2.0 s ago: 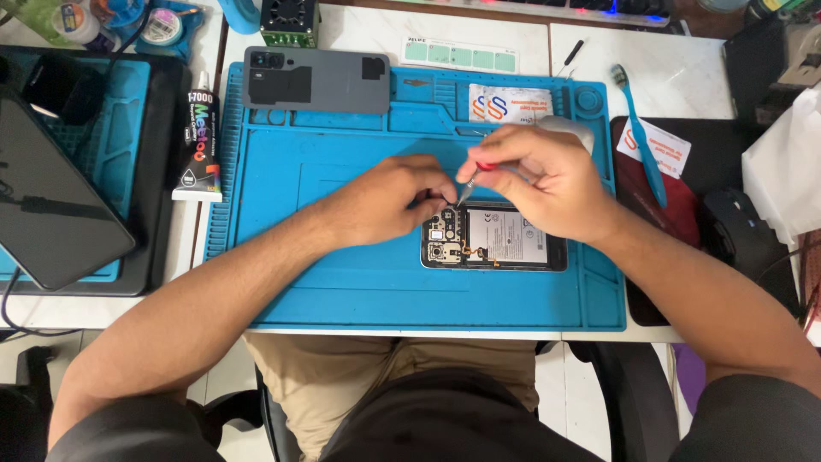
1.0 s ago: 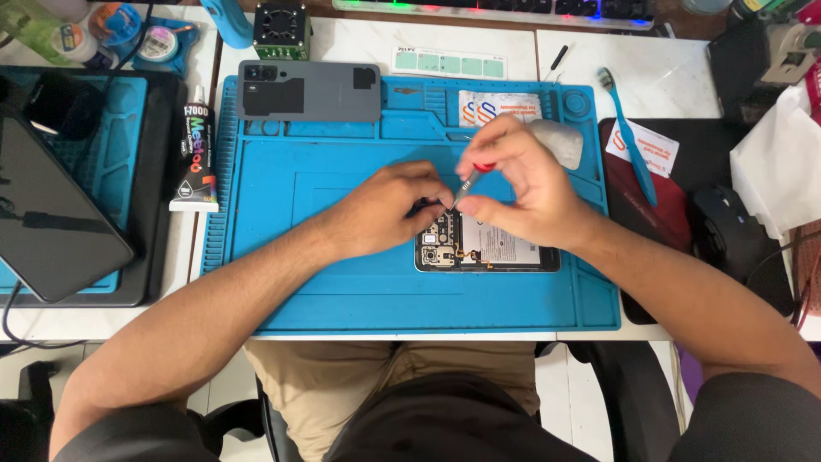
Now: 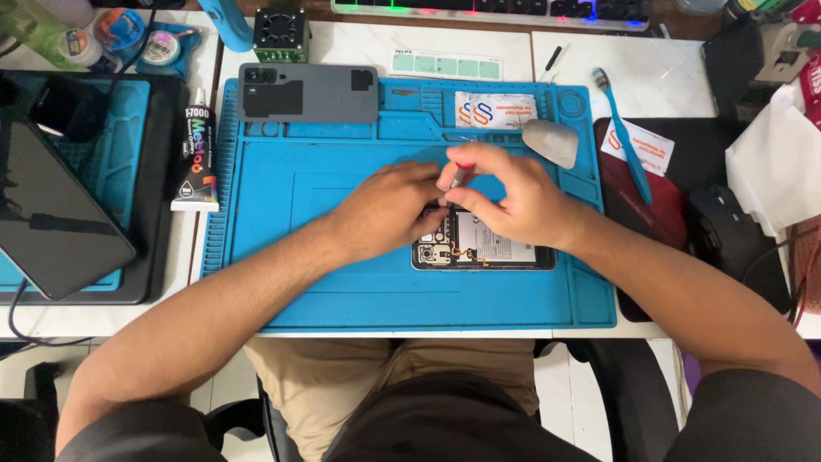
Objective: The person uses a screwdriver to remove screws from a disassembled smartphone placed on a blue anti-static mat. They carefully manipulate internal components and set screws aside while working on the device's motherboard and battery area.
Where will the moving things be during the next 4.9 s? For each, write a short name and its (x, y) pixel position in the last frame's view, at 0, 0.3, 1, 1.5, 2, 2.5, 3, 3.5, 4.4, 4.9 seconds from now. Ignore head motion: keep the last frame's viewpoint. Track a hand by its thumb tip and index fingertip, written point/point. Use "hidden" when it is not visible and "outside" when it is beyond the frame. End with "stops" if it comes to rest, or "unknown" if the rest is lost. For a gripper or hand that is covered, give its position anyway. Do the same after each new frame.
red-capped silver precision screwdriver: (457, 180) (457, 179) (490, 151) (468, 175) (472, 173) (490, 153) (453, 177) (421, 194) (429, 191) (430, 191)
left hand: (443, 220)/(448, 203) (442, 220)/(445, 198) (438, 226)/(439, 223) (433, 220)/(444, 211) (434, 222)/(445, 213) (429, 191)/(424, 186) (409, 156)/(387, 158) (392, 130)/(390, 123) (415, 211)/(420, 205) (420, 222)/(421, 213)
right hand: (452, 197)/(451, 154) (456, 187)/(459, 145) (486, 153)/(511, 103) (465, 183)/(475, 131) (468, 183)/(482, 129) (483, 162)/(515, 112) (447, 184)/(458, 135) (423, 206)/(396, 166) (436, 188)/(413, 161) (436, 188)/(415, 159)

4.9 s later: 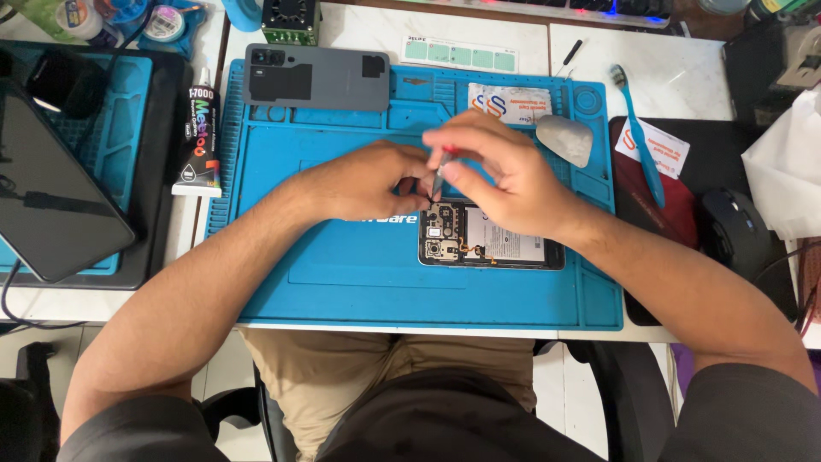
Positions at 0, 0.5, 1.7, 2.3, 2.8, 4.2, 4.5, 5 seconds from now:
left hand: (426, 210)/(428, 201) (425, 209)/(427, 202) (425, 211)/(427, 199) (425, 212)/(429, 198) (425, 210)/(436, 197) (391, 103)/(385, 101) (397, 122)/(399, 113) (396, 126)/(404, 119)
right hand: (445, 174)/(426, 143) (442, 187)/(430, 153) (458, 177)/(433, 148) (448, 174)/(428, 141) (438, 184)/(427, 158) (431, 191)/(436, 133) (412, 208)/(412, 170) (426, 202)/(419, 145)

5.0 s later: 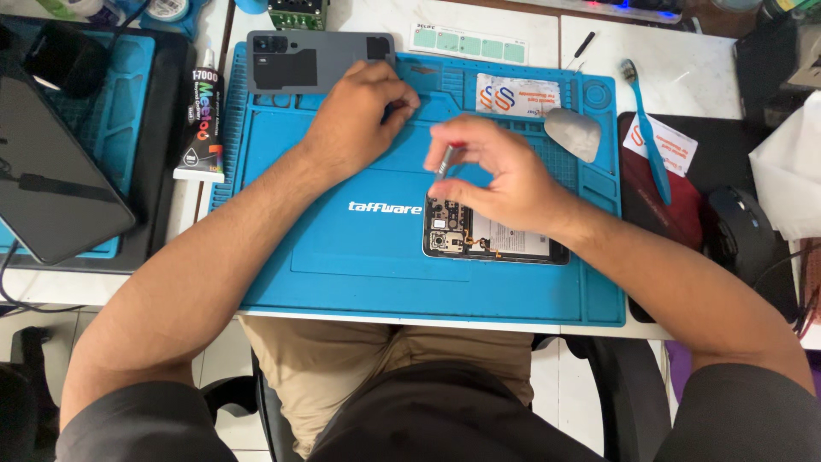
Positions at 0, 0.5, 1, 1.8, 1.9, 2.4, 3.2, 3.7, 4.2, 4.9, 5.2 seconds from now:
red-capped silver precision screwdriver: (444, 162) (436, 177) (439, 172) (441, 164) (439, 163) (443, 171) (441, 170) (440, 168) stops
left hand: (403, 115)/(411, 107) (405, 117)/(413, 106) (410, 119)/(417, 109) (410, 130)/(422, 121) (409, 133)/(422, 121) (424, 173)/(436, 166) (423, 174)/(434, 167) (421, 193)/(435, 182) (421, 206)/(427, 190) (421, 207)/(422, 195) (425, 208)/(420, 195)
right hand: (433, 194)/(428, 134) (445, 176)/(421, 151) (439, 196)/(427, 150) (450, 170)/(430, 131) (438, 186)/(426, 127) (431, 197)/(429, 152) (437, 192)/(438, 146) (441, 173)/(438, 143) (446, 176)/(439, 141) (447, 165)/(443, 141) (451, 163)/(444, 134)

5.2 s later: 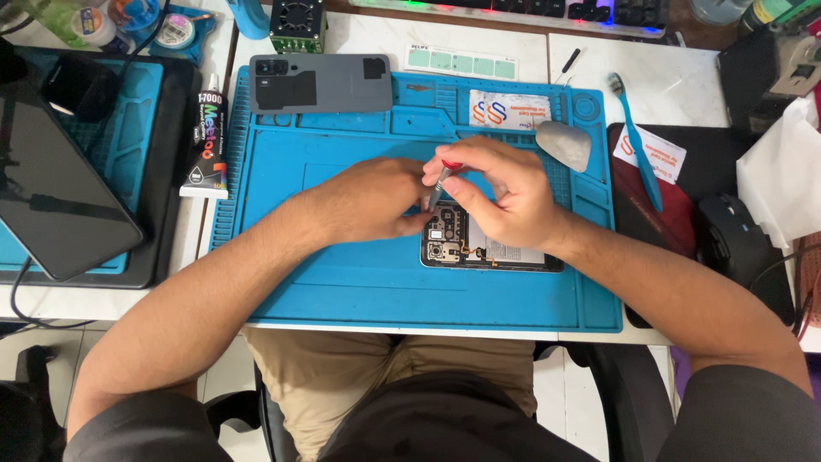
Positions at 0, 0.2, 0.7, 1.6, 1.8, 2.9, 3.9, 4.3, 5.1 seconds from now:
red-capped silver precision screwdriver: (440, 184) (438, 184) (498, 124) (462, 160) (459, 168) (453, 191) (457, 192) (510, 95) (497, 135)
opened smartphone with exposed battery: (493, 239) (493, 239) (493, 239) (493, 239) (493, 239) (493, 239) (495, 240) (495, 222) (476, 182)
left hand: (423, 225)/(418, 211) (422, 222)/(419, 208) (418, 216)/(412, 203) (405, 203)/(400, 197) (412, 169)/(404, 163) (435, 286)/(453, 198) (444, 247)/(460, 202) (443, 261)/(458, 176) (448, 165)/(462, 153)
right hand: (447, 182)/(439, 155) (435, 198)/(433, 161) (502, 116)/(537, 63) (458, 170)/(468, 112) (456, 181)/(462, 129) (436, 207)/(451, 170) (441, 205)/(455, 163) (509, 127)/(491, 115) (494, 177)/(484, 158)

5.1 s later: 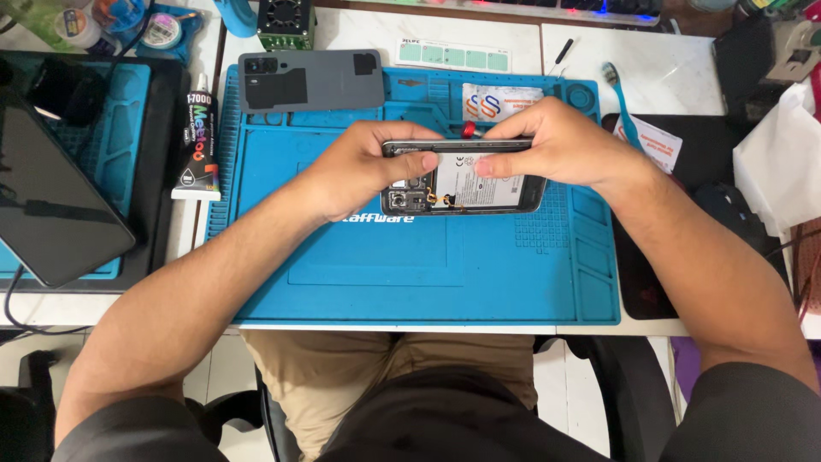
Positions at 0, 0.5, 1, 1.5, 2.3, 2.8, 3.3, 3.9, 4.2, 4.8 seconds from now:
red-capped silver precision screwdriver: (485, 131) (485, 130) (541, 61) (455, 159) (431, 192) (434, 190) (443, 180) (446, 183) stops
opened smartphone with exposed battery: (464, 178) (464, 179) (485, 214) (483, 218) (487, 222) stops
left hand: (436, 162)/(450, 149) (433, 161)/(447, 150) (448, 181)/(473, 184) (422, 186)/(447, 181) (418, 193)/(455, 181) (427, 215)/(438, 189) (430, 264)/(452, 158) (429, 228)/(445, 200) (428, 213)/(437, 196) (425, 210)/(434, 194)
right hand: (483, 173)/(473, 155) (484, 174)/(473, 156) (529, 86)/(527, 22) (442, 179)/(455, 117) (427, 213)/(425, 192) (436, 202)/(434, 177) (449, 183)/(435, 156) stops

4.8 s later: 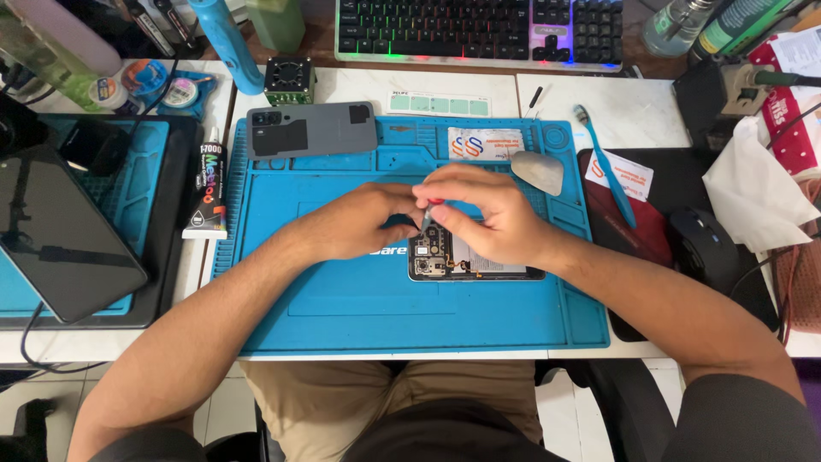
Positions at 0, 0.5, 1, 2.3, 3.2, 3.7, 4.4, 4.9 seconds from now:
red-capped silver precision screwdriver: (427, 218) (429, 210) (431, 209) (425, 212) (453, 163) (455, 167) (444, 203) (433, 204)
opened smartphone with exposed battery: (477, 253) (477, 253) (477, 253) (477, 253) (477, 253) (477, 253) (471, 248) (462, 238)
left hand: (414, 241)/(422, 226) (413, 237)/(420, 226) (413, 237)/(418, 227) (414, 247)/(422, 227) (414, 247)/(415, 231) (379, 166)/(392, 145) (409, 290)/(420, 216) (404, 278)/(410, 208)
right hand: (432, 216)/(418, 195) (431, 225)/(421, 193) (427, 218)/(421, 188) (428, 217)/(414, 189) (456, 157)/(461, 101) (452, 171)/(466, 115) (439, 213)/(437, 174) (431, 212)/(424, 184)

